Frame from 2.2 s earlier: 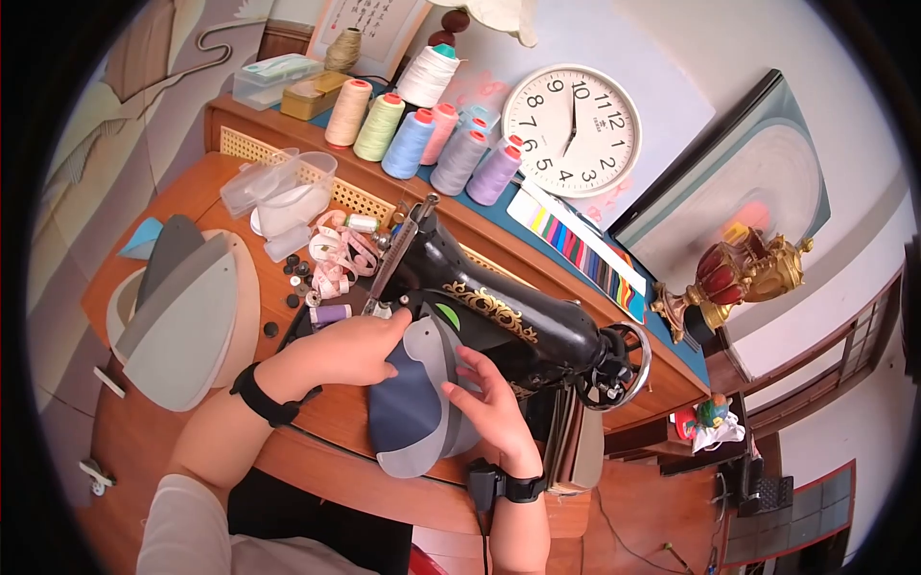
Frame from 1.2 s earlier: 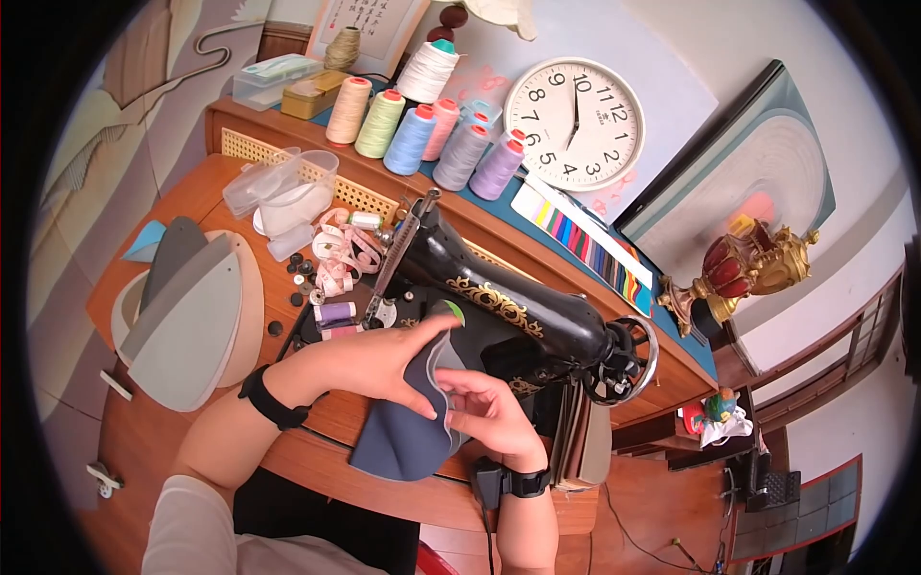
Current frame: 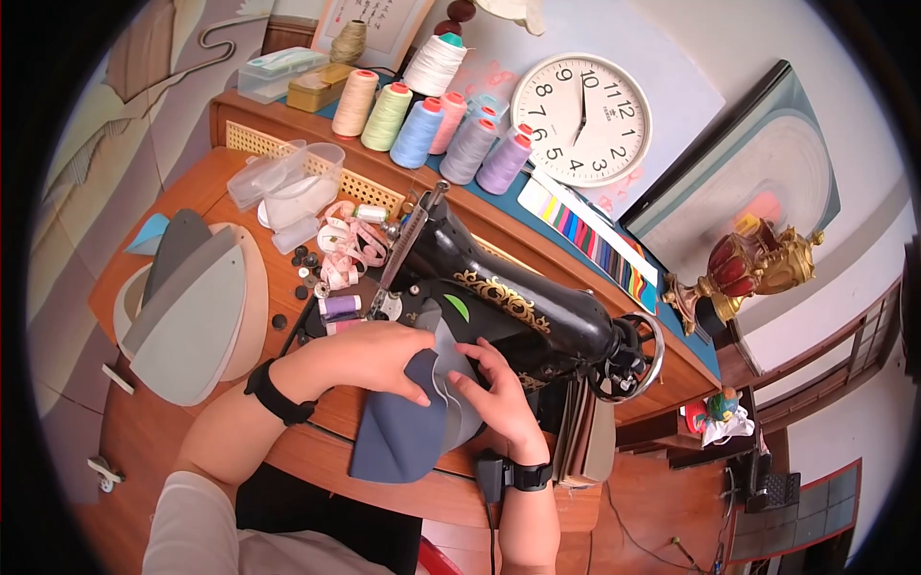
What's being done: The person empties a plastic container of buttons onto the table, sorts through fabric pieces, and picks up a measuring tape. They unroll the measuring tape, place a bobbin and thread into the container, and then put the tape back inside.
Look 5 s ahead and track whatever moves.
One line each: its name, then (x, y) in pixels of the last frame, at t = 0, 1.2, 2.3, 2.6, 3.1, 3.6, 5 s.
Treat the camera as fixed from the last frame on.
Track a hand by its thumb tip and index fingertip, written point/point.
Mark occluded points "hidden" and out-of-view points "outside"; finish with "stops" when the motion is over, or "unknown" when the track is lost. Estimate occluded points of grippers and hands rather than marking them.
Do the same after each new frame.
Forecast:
stack of blue, grey and black fabric pieces: (417, 407) (413, 414) (193, 301) (202, 299) (191, 310) (194, 298) (183, 288)
left hand: (422, 405)/(424, 353) (429, 406)/(481, 334) (180, 275)/(168, 248) (164, 274)/(158, 247) (232, 309)/(252, 258) (218, 324)/(237, 282) (429, 377)/(434, 370)
right hand: (452, 381)/(458, 348) (456, 394)/(457, 382) (501, 378)/(455, 375) (485, 381)/(449, 376) (462, 390)/(438, 385) (451, 396)/(434, 388) (587, 423)/(613, 411)

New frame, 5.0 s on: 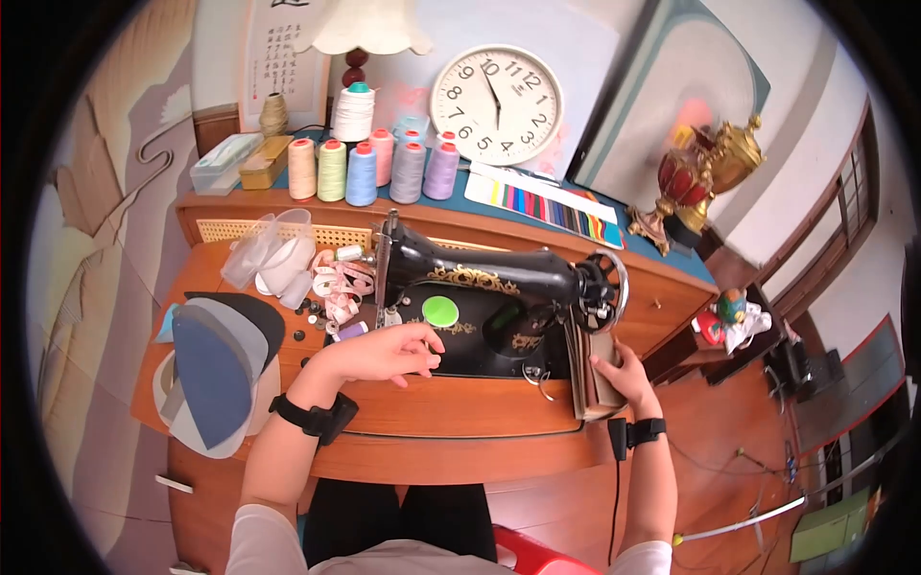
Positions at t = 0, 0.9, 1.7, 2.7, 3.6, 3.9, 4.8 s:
bundle of brown and metallic leather swatches: (594, 371) (587, 377) (589, 390) (427, 389) (458, 421) (461, 419) (439, 414)
metal binder ring: hidden hidden (608, 270) (433, 289) (537, 358) (505, 348) (436, 325)
left hand: (436, 360)/(440, 355) (413, 355)/(408, 349) (411, 343)/(410, 338) (438, 357)/(421, 303) (436, 365)/(447, 323) (440, 403)/(468, 384) (412, 336)/(410, 311)
right hand: (593, 360)/(615, 344) (589, 359)/(601, 359) (608, 388)/(613, 355) (444, 405)/(469, 349) (484, 452)/(493, 361) (489, 418)/(497, 350) (434, 392)/(439, 359)

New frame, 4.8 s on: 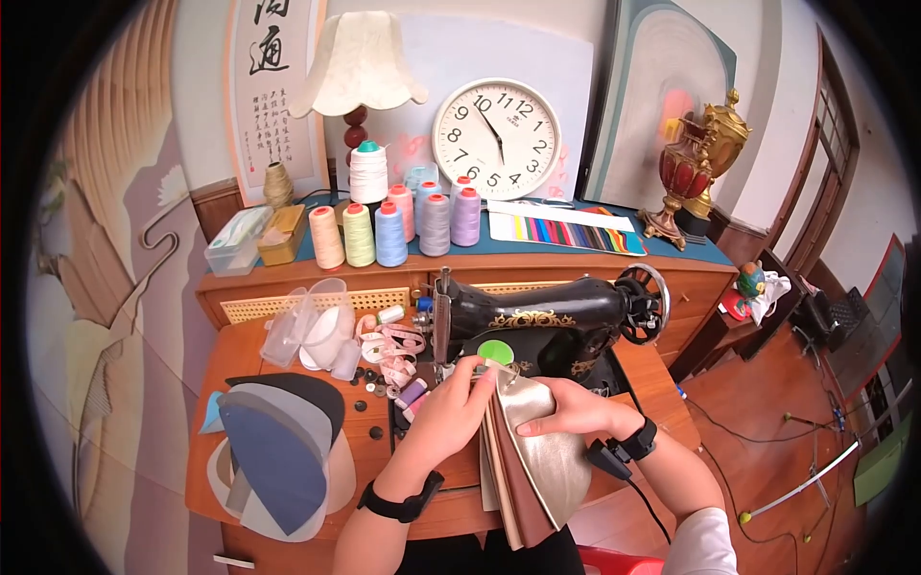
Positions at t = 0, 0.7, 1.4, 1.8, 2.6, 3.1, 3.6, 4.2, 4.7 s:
metal binder ring: (507, 369) (517, 387) (516, 392) (515, 389) (515, 388) (509, 389) (507, 388) (510, 392) (513, 377)
left hand: (487, 385)/(478, 361) (519, 426)/(492, 358) (521, 429)/(498, 387) (518, 427)/(489, 389) (516, 427)/(491, 389) (511, 421)/(486, 391) (508, 418)/(486, 388) (521, 418)/(491, 385) (511, 407)/(478, 384)
right hand: (519, 433)/(513, 400) (512, 379)/(532, 395) (508, 378)/(512, 392) (508, 375)/(510, 388) (505, 372)/(512, 392) (500, 370)/(501, 384) (500, 367)/(499, 379) (502, 365)/(501, 380) (513, 351)/(520, 370)

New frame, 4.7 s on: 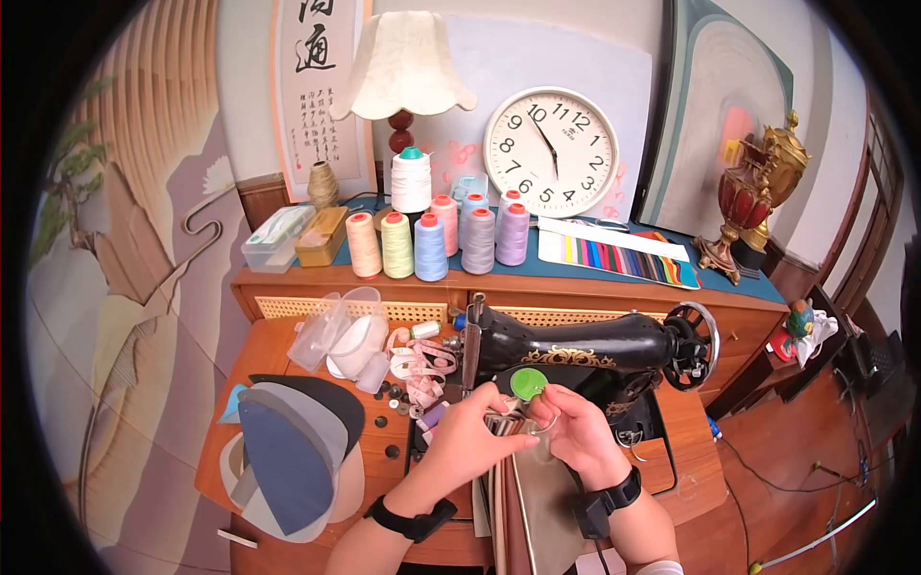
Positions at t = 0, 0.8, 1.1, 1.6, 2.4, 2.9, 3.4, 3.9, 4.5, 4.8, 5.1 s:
metal binder ring: (541, 417) (538, 411) (537, 407) (537, 399) (536, 401) (562, 387) (566, 392) (557, 385) (542, 385) stops
left hand: (534, 448)/(503, 419) (535, 435)/(515, 395) (529, 431)/(520, 408) (528, 428)/(517, 412) (526, 429)/(516, 397) (546, 456)/(525, 389) (541, 445)/(517, 387) (537, 440)/(516, 392) (535, 437)/(522, 394) (538, 437)/(527, 397) (538, 437)/(530, 405)
right hand: (545, 389)/(549, 410) (549, 384)/(539, 405) (549, 390)/(545, 410) (546, 409)/(559, 399) (541, 418)/(549, 414) (584, 381)/(562, 376) (536, 429)/(540, 416) (539, 413)/(541, 411) (536, 409)/(534, 407) (550, 395)/(548, 398) (551, 391)/(549, 397)

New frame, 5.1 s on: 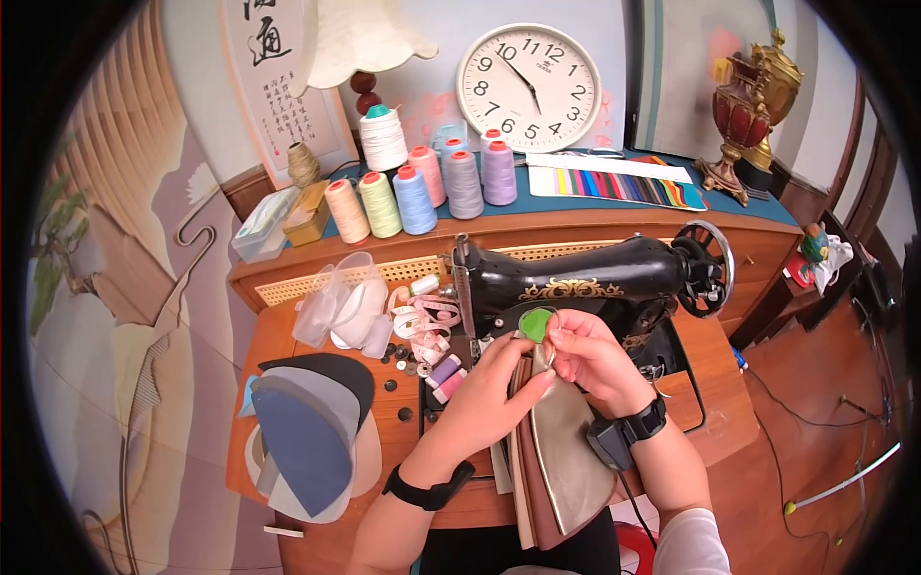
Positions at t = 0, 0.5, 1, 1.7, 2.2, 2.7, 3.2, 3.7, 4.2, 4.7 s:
metal binder ring: (544, 329) (547, 327) (540, 333) (541, 339) (546, 344) (546, 354) (538, 353) stops
left hand: (547, 380)/(535, 346) (535, 370)/(529, 364) (529, 366)/(527, 366) (529, 358)/(532, 360) (532, 371)/(526, 365) (531, 369)/(522, 362) (529, 368)/(520, 361) (528, 364)/(517, 363) (526, 371)/(522, 351) (526, 368)/(522, 356)
right hand: (555, 328)/(554, 335) (538, 352)/(543, 346) (535, 354)/(541, 348) (547, 346)/(565, 345) (547, 323)/(548, 336) (537, 370)/(547, 357) (536, 376)/(541, 372) (535, 354)/(533, 361) (531, 371)/(536, 374) (536, 354)/(540, 364)

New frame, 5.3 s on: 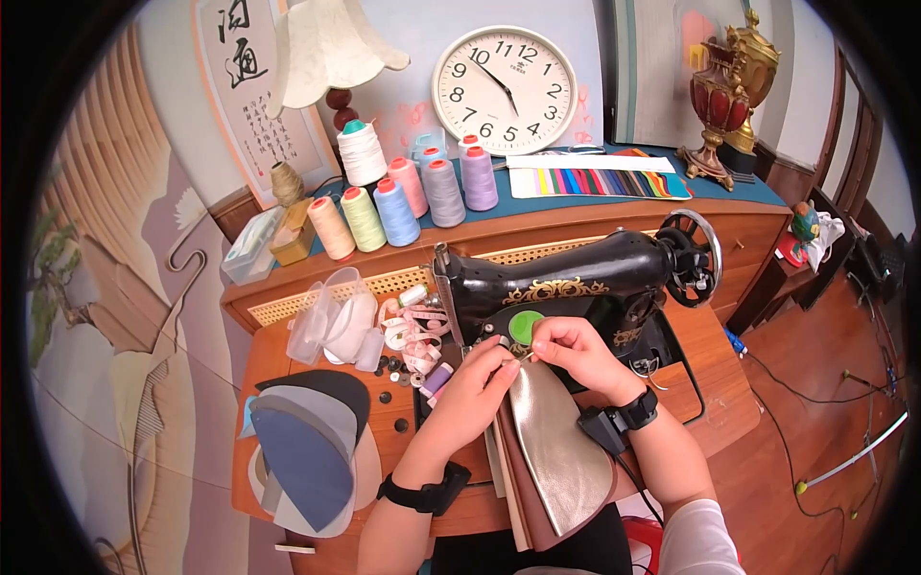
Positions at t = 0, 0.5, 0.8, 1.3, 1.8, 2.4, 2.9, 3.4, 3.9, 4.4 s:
metal binder ring: (528, 355) (537, 355) (539, 331) hidden hidden hidden hidden hidden hidden hidden
pink measuring tape: (414, 332) (414, 332) (414, 332) (414, 332) (421, 328) (427, 316) hidden hidden hidden hidden
left hand: (514, 368)/(513, 367) (510, 385)/(504, 365) (518, 381)/(508, 354) (420, 397)/(410, 397) (415, 382)/(411, 358) (419, 328)/(410, 315) (437, 310)/(448, 300) (402, 338)/(409, 331) (447, 328)/(449, 323) (440, 306)/(446, 290)
right hand: (533, 344)/(535, 356) (540, 335)/(538, 341) (553, 335)/(549, 348) (516, 408)/(495, 381) (519, 409)/(500, 390) (516, 401)/(500, 389) (516, 401)/(501, 390) (515, 398)/(499, 390) stops

